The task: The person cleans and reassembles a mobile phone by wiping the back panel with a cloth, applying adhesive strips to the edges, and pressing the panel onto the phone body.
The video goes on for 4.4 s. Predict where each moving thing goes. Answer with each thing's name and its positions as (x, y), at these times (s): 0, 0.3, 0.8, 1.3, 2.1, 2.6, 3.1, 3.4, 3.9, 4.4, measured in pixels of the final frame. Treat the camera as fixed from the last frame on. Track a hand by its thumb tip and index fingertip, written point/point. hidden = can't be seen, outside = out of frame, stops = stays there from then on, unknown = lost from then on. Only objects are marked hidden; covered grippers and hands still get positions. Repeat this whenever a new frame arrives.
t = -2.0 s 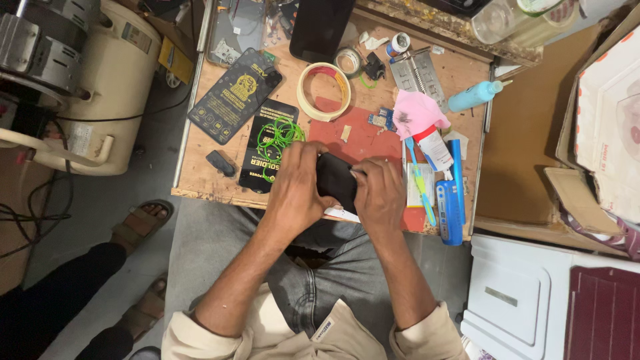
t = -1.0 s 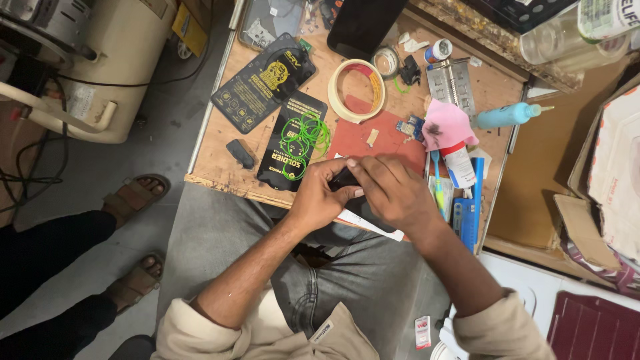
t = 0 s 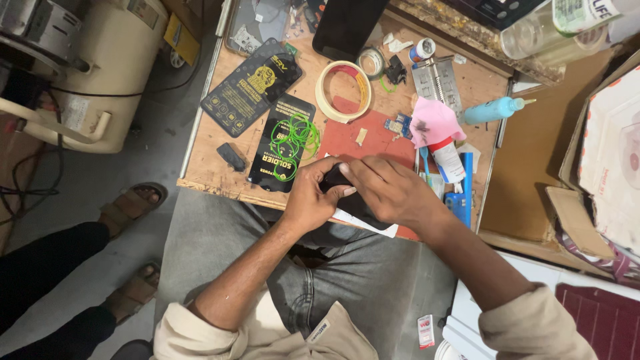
black smartphone: (356, 196) (355, 198) (356, 200) (358, 202) (359, 201) (359, 198) (328, 150) (329, 152) (333, 156) (327, 158)
left hand: (352, 190)/(351, 171) (351, 190)/(350, 174) (350, 191)/(348, 173) (350, 193)/(348, 176) (349, 192)/(349, 175) (345, 190)/(343, 174) (342, 158)/(335, 148) (340, 156)/(338, 147) (345, 161)/(341, 151) (341, 158)/(335, 151)
right hand: (364, 186)/(348, 162) (379, 196)/(361, 172) (383, 199)/(364, 178) (379, 200)/(360, 176) (410, 217)/(389, 197) (411, 193)/(409, 185) (365, 169)/(365, 160) (384, 177)/(384, 164) (367, 191)/(371, 181) (357, 214)/(360, 181)

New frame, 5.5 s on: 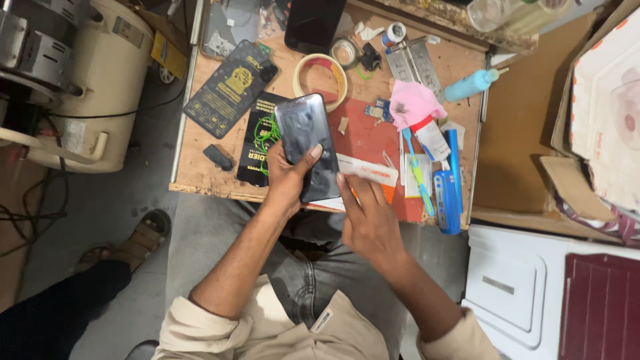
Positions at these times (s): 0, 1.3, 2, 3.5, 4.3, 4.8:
right hand: (353, 210)/(342, 175) (345, 153)/(330, 112) (358, 204)/(360, 187) (339, 215)/(339, 194) (339, 223)/(355, 188) (330, 201)/(341, 159)

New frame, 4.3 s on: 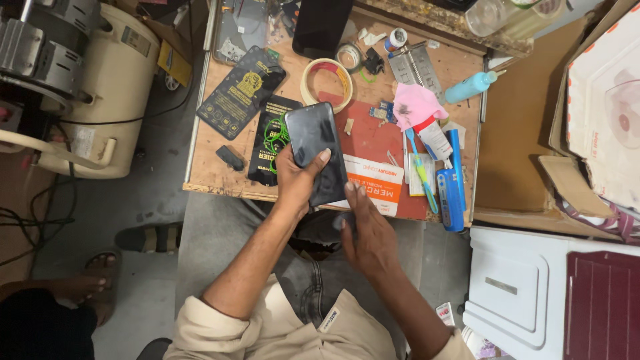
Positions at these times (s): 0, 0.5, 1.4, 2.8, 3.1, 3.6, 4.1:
black smartphone: (317, 155) (316, 156) (321, 159) (339, 210) (340, 251) (348, 269) (341, 276)
left hand: (327, 153)/(322, 143) (331, 154)/(323, 142) (334, 158)/(327, 145) (360, 207)/(361, 185) (368, 246)/(373, 221) (382, 266)/(382, 240) (381, 269)/(385, 246)
right hand: (345, 221)/(362, 186) (337, 200)/(349, 158) (362, 216)/(365, 179) (380, 197)/(375, 181) (391, 251)/(397, 223) (397, 267)/(406, 236) (393, 271)/(400, 239)

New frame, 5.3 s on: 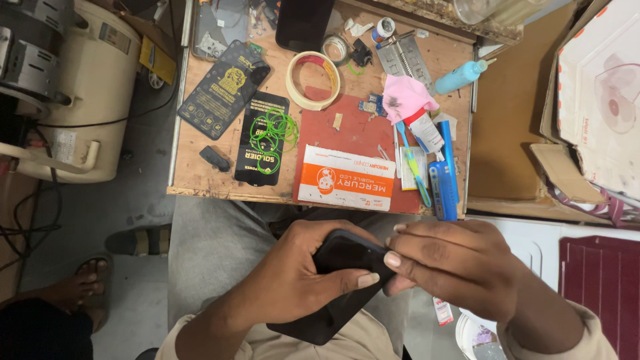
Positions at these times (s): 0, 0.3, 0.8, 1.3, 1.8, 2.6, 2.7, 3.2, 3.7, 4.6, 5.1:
black smartphone: (333, 285) (336, 285) (345, 284) (358, 275) (359, 274) (359, 263) (359, 264) (354, 259) (357, 263) (359, 257) (358, 264)
left hand: (372, 280)/(375, 254) (371, 283)/(374, 254) (370, 294)/(374, 265) (379, 281)/(383, 253) (381, 277)/(384, 250) (370, 264)/(376, 233) (376, 264)/(376, 235) (363, 257)/(369, 228) (368, 260)/(376, 235) (369, 273)/(375, 228) (373, 265)/(378, 234)
right hand: (383, 285)/(391, 250) (384, 291)/(388, 251) (387, 296)/(392, 266) (440, 258)/(450, 254) (408, 258)/(418, 256) (367, 288)/(366, 261) (383, 296)/(380, 268) (363, 278)/(363, 252) (371, 281)/(371, 250) (346, 279)/(345, 247) (380, 319)/(439, 276)

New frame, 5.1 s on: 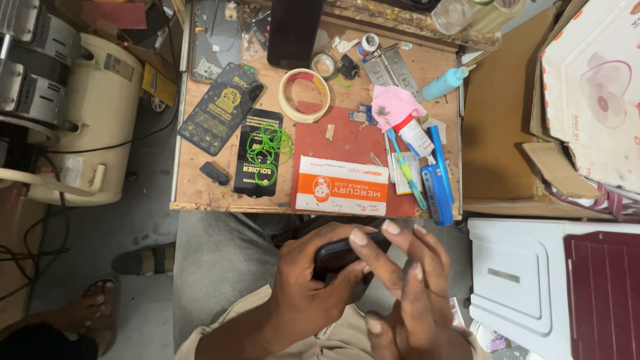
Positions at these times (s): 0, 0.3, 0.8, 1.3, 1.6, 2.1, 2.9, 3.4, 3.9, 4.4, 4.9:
black smartphone: (348, 260) (353, 253) (344, 257) (343, 261) (348, 252) (340, 259) (349, 264) (349, 271) (342, 255) (344, 264) (335, 257)
left hand: (364, 262)/(367, 232) (358, 267)/(365, 231) (367, 256)/(367, 229) (357, 258)/(354, 231) (358, 250)/(356, 222) (354, 252)/(348, 228) (368, 268)/(365, 243) (370, 268)/(368, 244) (353, 243)/(350, 226) (354, 247)/(350, 231) (355, 252)/(346, 232)
right hand: (371, 311)/(417, 263) (340, 318)/(376, 271) (347, 269)/(383, 228) (338, 236)/(350, 234) (368, 232)/(370, 216) (342, 238)/(351, 232) (416, 228)/(393, 227) (423, 196)/(427, 183) (369, 234)/(368, 220) (360, 248)/(363, 224) (390, 217)/(375, 213)

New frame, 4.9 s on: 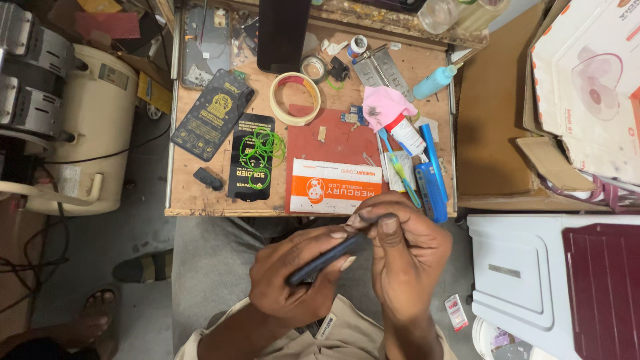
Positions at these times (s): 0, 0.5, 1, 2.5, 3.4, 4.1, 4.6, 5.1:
black smartphone: (328, 258) (319, 255) (315, 254) (290, 247) (303, 259) (287, 261) (293, 279) (296, 283)
left hand: (348, 252)/(338, 234) (345, 251)/(330, 231) (334, 243)/(328, 221) (292, 208)/(292, 195) (312, 219)/(308, 208) (297, 217)/(299, 205) (313, 234)/(313, 210) (320, 238)/(319, 222)
right hand: (382, 217)/(367, 213) (358, 226)/(356, 220) (354, 239)/(357, 213) (326, 293)/(326, 258) (317, 241)/(321, 194) (315, 241)/(309, 197) (358, 219)/(341, 207) (360, 218)/(357, 218)

